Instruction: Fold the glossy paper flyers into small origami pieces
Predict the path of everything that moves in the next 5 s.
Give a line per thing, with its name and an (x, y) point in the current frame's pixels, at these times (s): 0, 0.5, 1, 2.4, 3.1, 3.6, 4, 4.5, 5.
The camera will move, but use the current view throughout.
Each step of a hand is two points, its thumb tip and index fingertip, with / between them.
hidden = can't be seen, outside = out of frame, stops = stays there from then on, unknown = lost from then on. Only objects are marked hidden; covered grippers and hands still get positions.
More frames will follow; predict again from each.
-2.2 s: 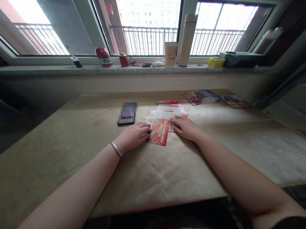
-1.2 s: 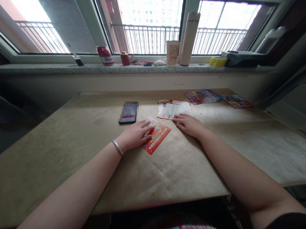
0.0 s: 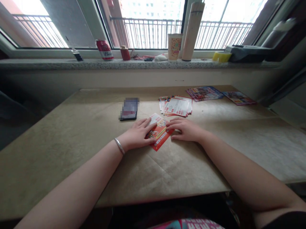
red and blue glossy flyer: (159, 132) (159, 132) (160, 131) (162, 132) (161, 129) (164, 138) (165, 136) (169, 134) (165, 131)
left hand: (156, 140)/(155, 124) (157, 146)/(158, 126) (160, 141)/(159, 125) (158, 138)/(159, 126) (156, 134)/(159, 127) (159, 139)/(164, 137) (157, 131)/(159, 133) (165, 142)/(168, 135) (159, 138)/(164, 132)
right hand: (171, 138)/(166, 132) (170, 139)/(165, 130) (167, 136)/(161, 134) (169, 142)/(162, 132) (172, 135)/(168, 137) (177, 136)/(181, 139) (175, 131)/(179, 134) (175, 129)/(177, 130) (168, 135)/(168, 131)

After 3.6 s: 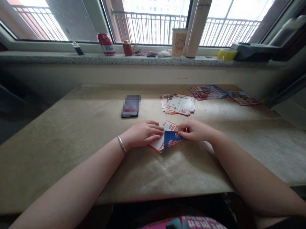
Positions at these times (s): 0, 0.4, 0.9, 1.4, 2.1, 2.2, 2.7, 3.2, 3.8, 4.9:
red and blue glossy flyer: (165, 137) (167, 134) (170, 132) (167, 129) (165, 128) (165, 128) (165, 128) (165, 129) (165, 130) (164, 132)
left hand: (160, 137)/(166, 136) (159, 130)/(160, 131) (167, 140)/(170, 133) (160, 137)/(166, 130) (149, 131)/(151, 129) (149, 130)/(152, 128) (157, 124)/(156, 123) (160, 129)/(160, 125) (159, 128)/(159, 129) (163, 123)/(161, 125)
right hand: (179, 135)/(183, 138) (177, 129)/(180, 133) (177, 127)/(179, 129) (169, 133)/(169, 129) (171, 134)/(171, 128) (172, 133)/(171, 128) (171, 135)/(169, 129) (169, 132)/(168, 126) (169, 128)/(167, 122) (168, 126)/(166, 124)

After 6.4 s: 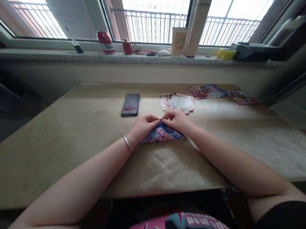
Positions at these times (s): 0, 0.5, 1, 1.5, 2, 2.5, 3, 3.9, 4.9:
red and blue glossy flyer: (162, 133) (167, 126) (170, 124) stops
left hand: (163, 122)/(160, 123) (162, 124)/(162, 122) (166, 133)/(169, 125) (166, 134)/(169, 127) (165, 137)/(169, 130) (161, 136)/(170, 132) stops
right hand: (162, 121)/(162, 122) (166, 118)/(166, 119) (167, 115)/(167, 116) (167, 116)/(167, 117) (167, 116)/(167, 117) (168, 120)/(168, 115) (173, 131)/(171, 132) (180, 132)/(175, 134) (188, 126)/(185, 128)

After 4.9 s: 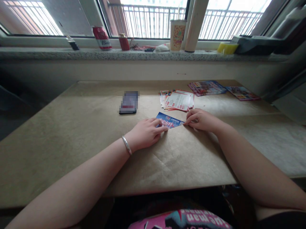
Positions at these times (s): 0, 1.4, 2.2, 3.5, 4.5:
left hand: (161, 133)/(168, 130) (163, 134)/(169, 124) (161, 127)/(158, 127) (151, 124)/(154, 117) (156, 124)/(155, 124)
right hand: (187, 124)/(184, 126) (174, 125)/(171, 127) (174, 125)/(170, 126) (174, 125)/(171, 125) (167, 124)/(166, 125)

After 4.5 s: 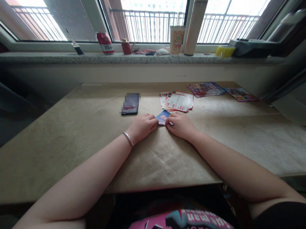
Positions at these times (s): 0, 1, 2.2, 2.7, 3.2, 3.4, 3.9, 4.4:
left hand: (156, 124)/(156, 125) (161, 123)/(160, 125) (161, 120)/(157, 122) (160, 119)/(156, 121) (158, 118)/(154, 119) (155, 117)/(152, 118) (153, 116)/(151, 118) (156, 118)/(154, 119)
right hand: (167, 124)/(166, 125) (168, 124)/(167, 125) (168, 120)/(168, 121) (169, 119)/(167, 120) (173, 118)/(172, 118) (176, 117)/(175, 118) (181, 116)/(179, 115) (170, 119)/(169, 116)

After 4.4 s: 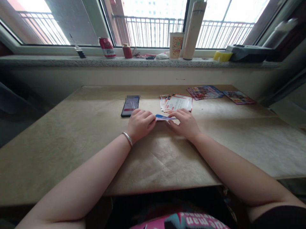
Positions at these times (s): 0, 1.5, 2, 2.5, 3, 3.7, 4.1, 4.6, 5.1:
red and blue glossy flyer: (163, 118) (163, 120) (165, 119) (160, 125) (160, 126) (160, 125) (160, 127) (163, 128) (161, 130)
left hand: (156, 120)/(154, 121) (147, 122)/(147, 123) (139, 118)/(138, 119) (154, 129)/(155, 119) (155, 133)/(157, 117) (156, 133)/(158, 113) (152, 122)/(159, 126) (155, 130)/(159, 126) (156, 132)/(162, 127)
right hand: (170, 121)/(169, 119) (172, 124)/(170, 125) (177, 122)/(175, 123) (171, 127)/(170, 129) (172, 125)/(169, 118) (172, 124)/(168, 118) (173, 120)/(172, 124) (171, 124)/(171, 127) (168, 132)/(163, 131)

